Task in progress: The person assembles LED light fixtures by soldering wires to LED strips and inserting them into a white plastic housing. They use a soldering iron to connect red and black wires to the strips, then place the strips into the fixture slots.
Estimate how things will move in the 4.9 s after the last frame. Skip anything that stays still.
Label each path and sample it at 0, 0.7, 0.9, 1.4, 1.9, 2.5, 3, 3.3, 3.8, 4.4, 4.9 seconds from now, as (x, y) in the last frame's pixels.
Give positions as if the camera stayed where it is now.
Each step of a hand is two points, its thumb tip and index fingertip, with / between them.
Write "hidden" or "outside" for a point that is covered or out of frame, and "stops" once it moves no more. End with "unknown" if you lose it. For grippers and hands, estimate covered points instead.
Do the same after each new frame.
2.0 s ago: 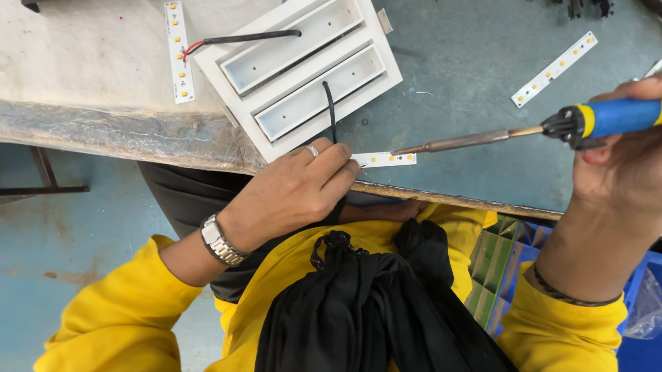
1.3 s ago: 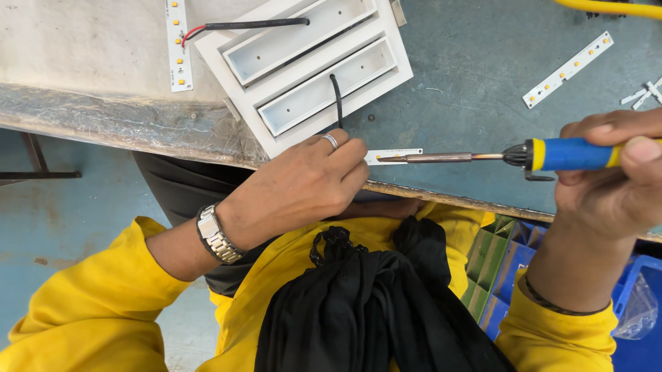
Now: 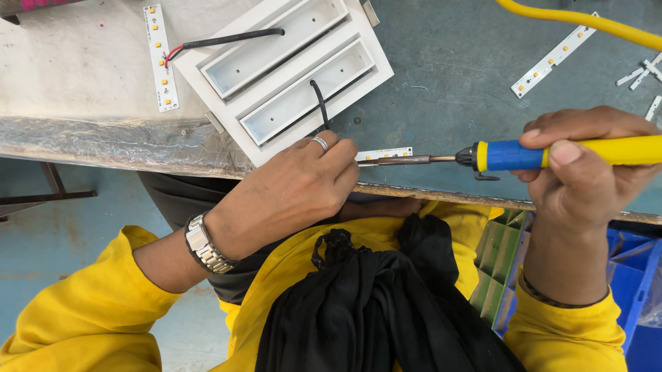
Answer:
blue and yellow soldering iron: (507, 156) (516, 165) (508, 167) (502, 171) (507, 174) (522, 170) (626, 65) (554, 42) (476, 108) (390, 192) (531, 186)
white LED strip: (369, 158) (372, 158) (371, 159) (373, 160) (375, 160) (374, 160) (384, 178) (395, 180) (388, 183) (367, 192) (362, 186)
black sleeved wire with red and black leads: (324, 111) (324, 111) (324, 111) (325, 113) (325, 112) (324, 114) (331, 123) (331, 124) (329, 123) (329, 126) (327, 130)
left hand: (330, 182)/(325, 176) (331, 186)/(328, 178) (329, 186)/(328, 177) (333, 189)/(332, 179) (334, 191)/(331, 180) (335, 191)/(331, 181) (331, 195)/(350, 174) (341, 200)/(356, 177) (352, 191)/(355, 180) (345, 202)/(346, 187) (333, 201)/(342, 184)
right hand: (563, 145)/(545, 135) (572, 165)/(559, 149) (563, 163)/(548, 151) (548, 166)/(536, 155) (561, 173)/(547, 160) (590, 176)/(558, 165) (635, 138)/(611, 102) (577, 128)/(589, 69) (400, 200)/(446, 187) (378, 221)/(377, 233) (550, 237)/(563, 201)

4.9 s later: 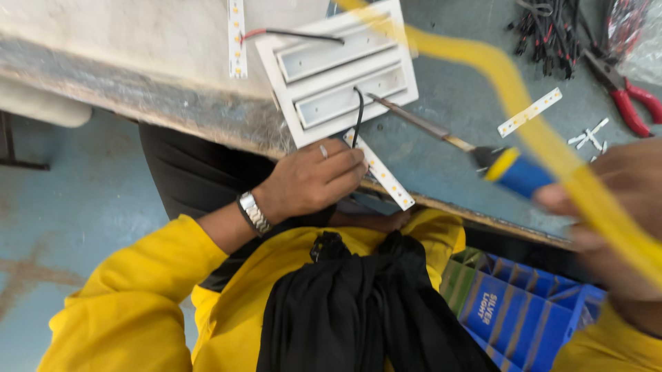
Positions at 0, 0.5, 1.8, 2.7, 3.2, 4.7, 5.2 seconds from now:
blue and yellow soldering iron: (519, 174) (641, 145) (562, 146) (511, 134) (445, 147) hidden hidden
white LED strip: (379, 170) (377, 178) (361, 171) (374, 169) (371, 171) (388, 174) (388, 174)
left hand: (350, 182)/(363, 166) (357, 185)/(361, 169) (378, 199)/(354, 154) (368, 188)/(370, 167) (353, 175)/(375, 156) unknown
right hand: (530, 213)/(542, 184) (613, 155)/(618, 140) (600, 121)/(613, 126) (567, 182)/(556, 120) (427, 200)/(426, 185) (624, 48)/(630, 23) (615, 46)/(616, 31)

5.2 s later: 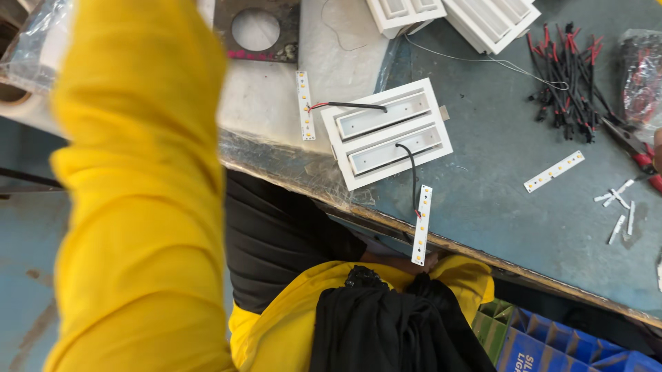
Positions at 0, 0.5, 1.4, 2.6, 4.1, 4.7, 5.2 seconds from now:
blue and yellow soldering iron: hidden (630, 172) (552, 299) (475, 201) (488, 201) stops
white LED strip: (422, 225) (422, 225) (410, 230) (403, 222) (413, 218) (416, 218) (419, 218)
right hand: (631, 131)/(631, 117) (621, 199)/(622, 185) (501, 311)/(516, 298) (422, 225)/(447, 213) (422, 220)/(460, 207) (423, 221)/(463, 209) (424, 222)/(465, 210)

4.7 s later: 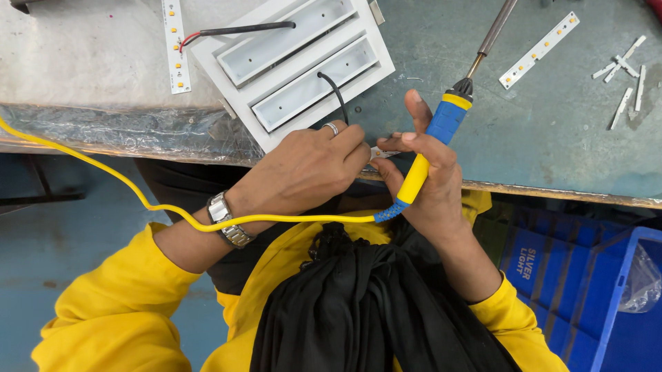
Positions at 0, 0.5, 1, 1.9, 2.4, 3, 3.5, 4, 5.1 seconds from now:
blue and yellow soldering iron: (446, 121) (449, 121) (538, 161) (514, 155) (481, 143) (552, 141) (530, 124) outside (544, 79)
right hand: (376, 159)/(410, 137) (377, 160)/(413, 138) (488, 174)/(496, 164) (553, 180)/(538, 156) (521, 153)/(502, 146) (536, 169)/(568, 154) (568, 142)/(574, 127) outside (575, 69)/(586, 65)

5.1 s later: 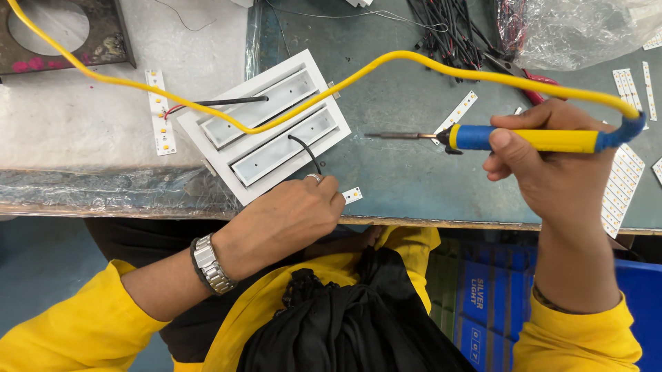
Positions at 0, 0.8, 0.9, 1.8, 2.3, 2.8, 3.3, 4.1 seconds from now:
blue and yellow soldering iron: (476, 137) (459, 130) (459, 130) (473, 145) (478, 145) (479, 151) (477, 153) (481, 204)
right hand: (496, 131)/(502, 127) (478, 121)/(486, 126) (477, 121)/(486, 124) (494, 137)/(497, 142) (501, 136)/(503, 142) (507, 143)/(511, 155) (503, 144)/(505, 156) (524, 197)/(523, 204)

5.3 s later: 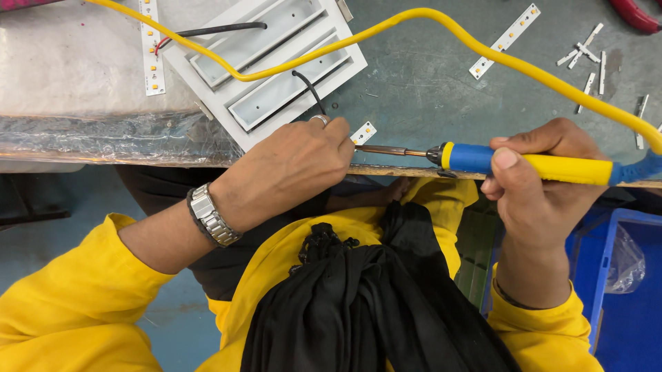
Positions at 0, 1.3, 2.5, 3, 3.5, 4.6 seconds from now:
blue and yellow soldering iron: (472, 158) (499, 163) (473, 171) (476, 170) (474, 171) (478, 176)
black sleeved wire with red and black leads: (313, 91) (324, 90) (325, 93) stops
left hand: (328, 156)/(322, 152) (331, 150)/(328, 145) (339, 149)/(332, 145) (341, 149)/(334, 143) (341, 150)/(336, 143) (343, 152)/(338, 148)
right hand: (508, 148)/(511, 151) (542, 156)/(545, 163) (503, 168)/(506, 170) (512, 168)/(514, 165) (507, 169)/(509, 164) (506, 178)/(516, 174)

